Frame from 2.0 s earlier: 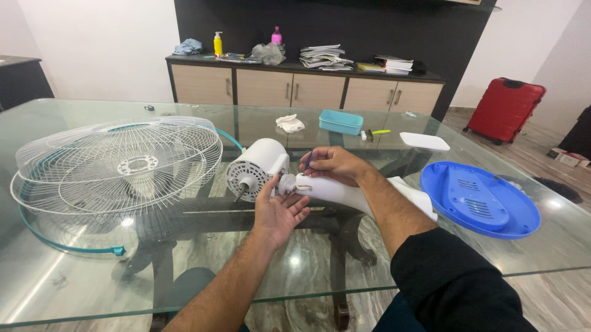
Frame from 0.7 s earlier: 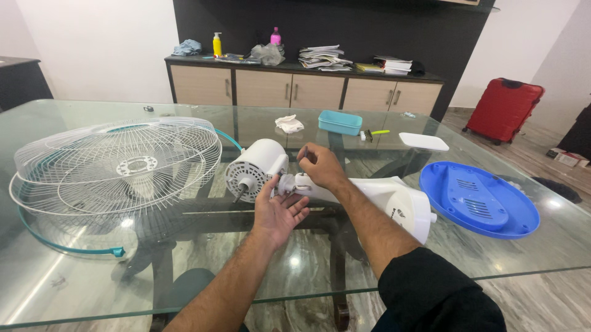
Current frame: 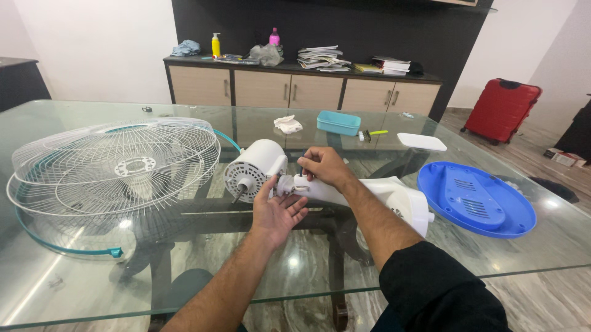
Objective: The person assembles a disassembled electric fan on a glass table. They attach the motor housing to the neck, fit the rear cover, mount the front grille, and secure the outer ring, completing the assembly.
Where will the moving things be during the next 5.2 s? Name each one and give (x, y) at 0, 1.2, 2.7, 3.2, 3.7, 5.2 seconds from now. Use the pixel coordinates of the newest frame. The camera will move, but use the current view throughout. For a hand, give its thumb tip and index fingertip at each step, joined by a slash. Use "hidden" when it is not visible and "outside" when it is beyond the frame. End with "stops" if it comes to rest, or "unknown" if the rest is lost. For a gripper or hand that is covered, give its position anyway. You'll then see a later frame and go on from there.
right hand: (300, 160)/(303, 165) (298, 165)/(297, 163) (298, 166)/(297, 169) (298, 166)/(300, 169) (297, 166)/(302, 169) (296, 173)/(302, 168)

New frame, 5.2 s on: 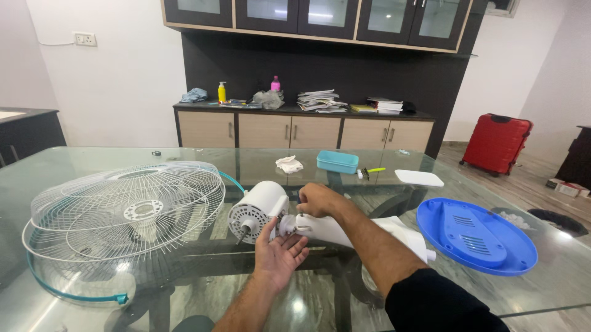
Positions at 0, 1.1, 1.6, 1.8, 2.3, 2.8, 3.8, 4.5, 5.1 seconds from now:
white fan body (motor housing and neck stand): (323, 230) (322, 233) (318, 233) (315, 232) (327, 225) (347, 216) (323, 201) stops
small screwdriver: (301, 200) (301, 200) (310, 199) (312, 205) hidden hidden (305, 223) stops
left hand: (273, 220)/(295, 229) (270, 223)/(293, 230) (272, 220)/(295, 233) (284, 222)/(301, 235) (276, 242)/(285, 205) (296, 246)/(298, 210) (293, 227)/(287, 212) (295, 232)/(290, 218) (293, 234)/(288, 219)
right hand: (299, 210)/(305, 205) (299, 208)/(303, 206) (305, 202)/(308, 203) (314, 206)/(315, 208) (309, 207)/(311, 205) (309, 214)/(307, 209) (306, 229)/(306, 225) (308, 229)/(308, 231) (304, 228)/(307, 233)

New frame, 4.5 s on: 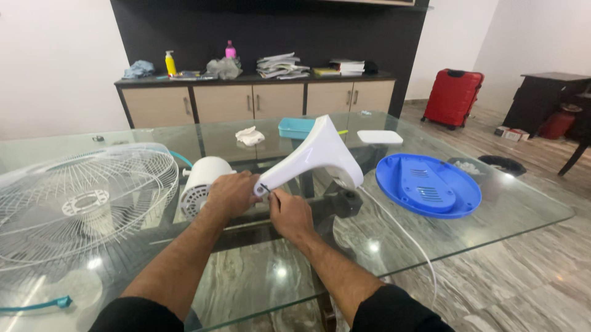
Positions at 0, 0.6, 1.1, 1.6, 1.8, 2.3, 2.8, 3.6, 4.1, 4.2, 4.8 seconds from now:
right hand: (271, 195)/(272, 197) (267, 194)/(271, 199) (269, 199)/(271, 203) (264, 202)/(263, 204) (263, 195)/(261, 201) (263, 200)/(264, 201) (259, 194)/(262, 197) (262, 188)/(255, 199) (262, 198)/(264, 200) stops

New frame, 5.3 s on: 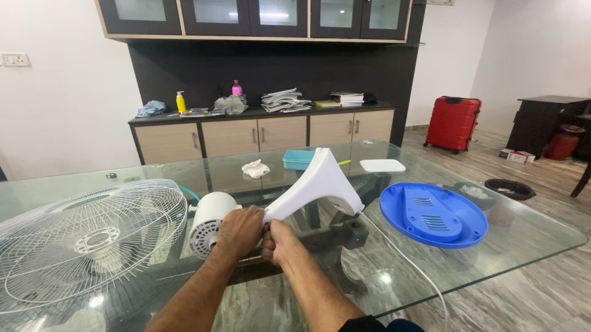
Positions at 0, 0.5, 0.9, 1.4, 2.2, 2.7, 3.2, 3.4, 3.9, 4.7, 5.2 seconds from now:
small screwdriver: hidden (276, 226) (284, 223) (290, 221) (285, 215) (287, 204) (275, 201) (276, 201) (281, 214) (289, 227) hidden
left hand: (258, 224)/(257, 220) (264, 231)/(256, 218) (261, 234)/(259, 211) (265, 235)/(261, 210) (237, 255)/(244, 215) (238, 246)/(237, 209) (246, 239)/(239, 210) (247, 238)/(238, 210) (239, 232)/(228, 190) (243, 235)/(224, 200) (245, 234)/(227, 201)
right hand: (268, 224)/(272, 227) (280, 224)/(275, 235) (285, 223)/(278, 226) (288, 222)/(282, 223) (288, 215)/(288, 214) (282, 202)/(281, 201) (277, 200)/(275, 200) (277, 201)/(274, 200) (283, 213)/(280, 214) (293, 237)/(289, 220) (287, 191)/(286, 197)

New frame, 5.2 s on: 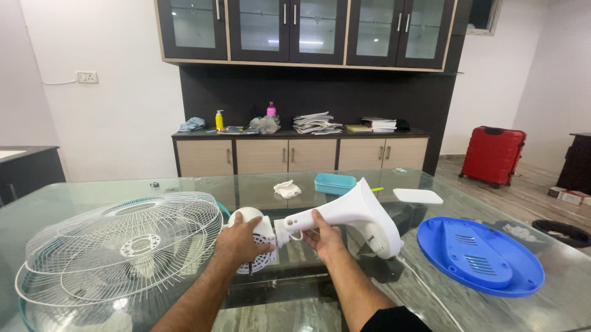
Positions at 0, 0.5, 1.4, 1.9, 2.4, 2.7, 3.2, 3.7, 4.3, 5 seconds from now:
white fan body (motor housing and neck stand): (312, 219) (313, 227) (314, 227) (317, 222) (332, 214) (333, 226) (330, 227) (338, 234) (338, 229) (326, 225)
blue round fan base: (479, 255) (479, 255) (479, 255) (479, 255) (479, 255) (479, 255) (479, 255) (479, 255) (482, 244) (516, 240)
left hand: (272, 253)/(257, 217) (270, 256)/(261, 219) (251, 240)/(233, 220) (249, 237)/(232, 219) (249, 201)/(245, 221) (271, 233)/(246, 202) (264, 240)/(239, 202) (315, 249)/(311, 211) (364, 245)/(366, 206) (360, 242)/(357, 202)
right hand: (315, 212)/(313, 218) (315, 217)/(316, 226) (342, 236)/(342, 235) (380, 250)/(389, 244) (389, 162)/(399, 161) (390, 184)/(396, 189) (379, 182)/(402, 179) (497, 241)/(543, 250) (505, 255)/(521, 257) (478, 211)/(456, 207)

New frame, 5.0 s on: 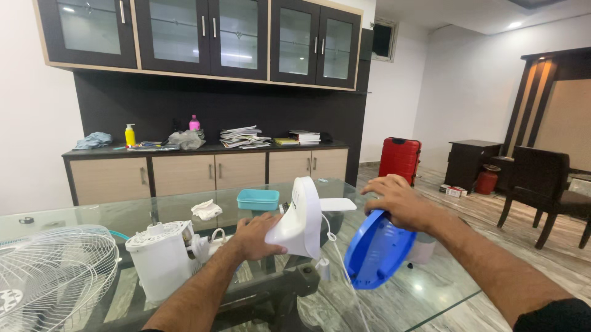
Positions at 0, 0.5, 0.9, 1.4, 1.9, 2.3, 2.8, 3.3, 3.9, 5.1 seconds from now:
white fan body (motor housing and neck stand): (249, 242) (254, 252) (256, 255) (254, 256) (245, 255) (242, 254) (240, 251) (244, 255) (244, 260) (236, 259)
blue round fan base: (380, 247) (348, 221) (331, 230) (334, 226) (328, 231) (343, 227) (341, 233) (344, 235) (365, 259) (323, 247)
left hand: (285, 254)/(280, 214) (285, 265)/(287, 234) (286, 270)/(289, 238) (287, 270)/(294, 232) (283, 259)/(284, 222) (282, 258)/(271, 217) (283, 256)/(272, 218) (279, 265)/(277, 227) (278, 270)/(272, 233) (275, 261)/(268, 225)
right hand: (382, 211)/(365, 210) (360, 198)/(346, 184) (341, 204)/(331, 202) (339, 236)/(339, 233) (332, 257)/(333, 254) (359, 207)/(378, 186) (359, 178)/(356, 184) (326, 234)/(326, 218) (349, 282)/(341, 255) (323, 203)/(324, 203)

